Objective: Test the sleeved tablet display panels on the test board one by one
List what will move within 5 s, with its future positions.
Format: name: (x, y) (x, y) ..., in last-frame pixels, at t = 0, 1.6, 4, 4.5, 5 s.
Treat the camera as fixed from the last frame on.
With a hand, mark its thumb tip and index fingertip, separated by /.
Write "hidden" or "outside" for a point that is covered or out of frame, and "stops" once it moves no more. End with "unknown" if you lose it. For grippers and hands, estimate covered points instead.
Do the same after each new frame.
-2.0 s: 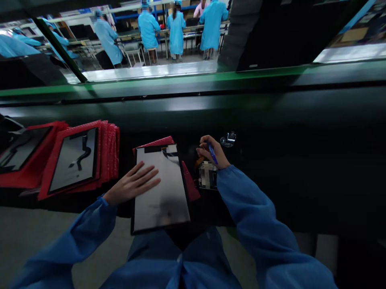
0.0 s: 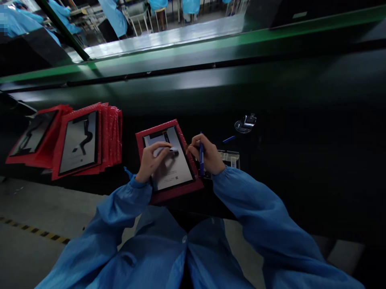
tablet display panel with black flex cable: (169, 160) (137, 188) (87, 147) (85, 147) (92, 139)
red bubble sleeve: (175, 191) (138, 187) hidden hidden hidden
stack of red-sleeved panels: (87, 140) (87, 140) (85, 150) (84, 149) (94, 141)
blue pen: (201, 157) (213, 148) (102, 113) (101, 111) (107, 105)
orange flex cable of the test board: (189, 154) (174, 159) stops
left hand: (173, 151)/(172, 148) (101, 209)/(120, 199) (76, 175)/(83, 158) (69, 172)/(75, 165) unknown
right hand: (188, 147)/(193, 145) (201, 136)/(204, 134) (86, 117)/(99, 119) (85, 118)/(98, 118) (93, 110)/(108, 114)

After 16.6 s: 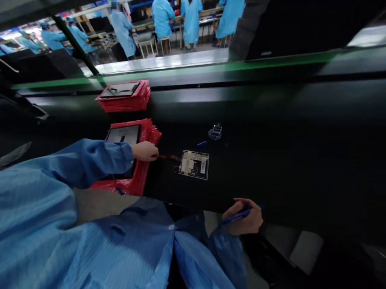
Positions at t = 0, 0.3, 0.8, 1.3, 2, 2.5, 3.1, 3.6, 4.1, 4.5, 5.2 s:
stack of red-sleeved panels: (128, 157) (128, 157) (128, 159) (138, 169) (159, 170) (163, 165) (163, 166) (152, 174) (151, 175) (137, 169) (139, 162)
tablet display panel with black flex cable: (122, 140) (122, 140) (107, 152) (113, 162) (148, 166) (151, 162) (151, 163) (145, 167) (145, 169) (123, 163) (105, 167)
blue pen: (240, 215) (217, 217) (143, 170) (160, 183) (137, 183) (137, 185) (134, 179) (192, 176) (192, 173) (195, 185) (166, 198)
orange flex cable of the test board: (169, 157) (169, 157) (169, 157) (169, 157) (169, 157) (169, 157) (169, 157) (169, 157) (170, 166) (164, 171) (135, 180)
left hand: (162, 151)/(159, 151) (102, 132)/(110, 132) (91, 156)/(106, 151) (111, 171)/(122, 171) (131, 130)/(135, 128) (133, 129)/(137, 128) (133, 128)/(137, 128) (131, 129)/(136, 128) (130, 129)/(135, 128) (123, 132)/(128, 133) (117, 141)/(126, 155)
right hand: (244, 201)/(236, 199) (214, 189)/(216, 182) (127, 165)/(154, 149) (144, 177)/(168, 157) (126, 170)/(133, 180) (128, 180)/(131, 186) (135, 164)/(144, 169) (182, 170)/(191, 157) (183, 173)/(186, 166) (179, 170)/(182, 169) (149, 177)/(147, 182)

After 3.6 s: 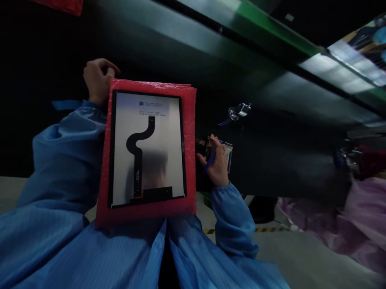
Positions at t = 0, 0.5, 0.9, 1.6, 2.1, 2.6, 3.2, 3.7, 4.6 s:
stack of red-sleeved panels: (148, 153) (146, 153) (149, 157) (162, 152) stops
tablet display panel with black flex cable: (148, 149) (146, 151) (157, 169) hidden hidden hidden hidden hidden hidden
blue pen: (210, 161) (212, 159) (242, 185) (229, 214) (224, 212) (222, 214) (214, 214) (222, 215) (219, 214)
orange flex cable of the test board: (201, 143) (203, 156) (241, 185) (233, 229) (231, 214) (230, 210) (220, 208) (229, 216) (222, 214)
left hand: (110, 73)/(119, 71) (107, 72)/(116, 71) (121, 82)/(132, 86) (160, 122)/(167, 153) (202, 191)/(198, 192) (194, 183)/(191, 184) (193, 187)/(189, 189) stops
right hand: (198, 154)/(209, 138) (200, 158)/(204, 150) (224, 166)/(219, 160) (207, 189)/(190, 190) (202, 189)/(195, 192) (201, 189)/(196, 193) (194, 189)/(189, 192) (199, 191)/(194, 196) (195, 193)/(188, 193)

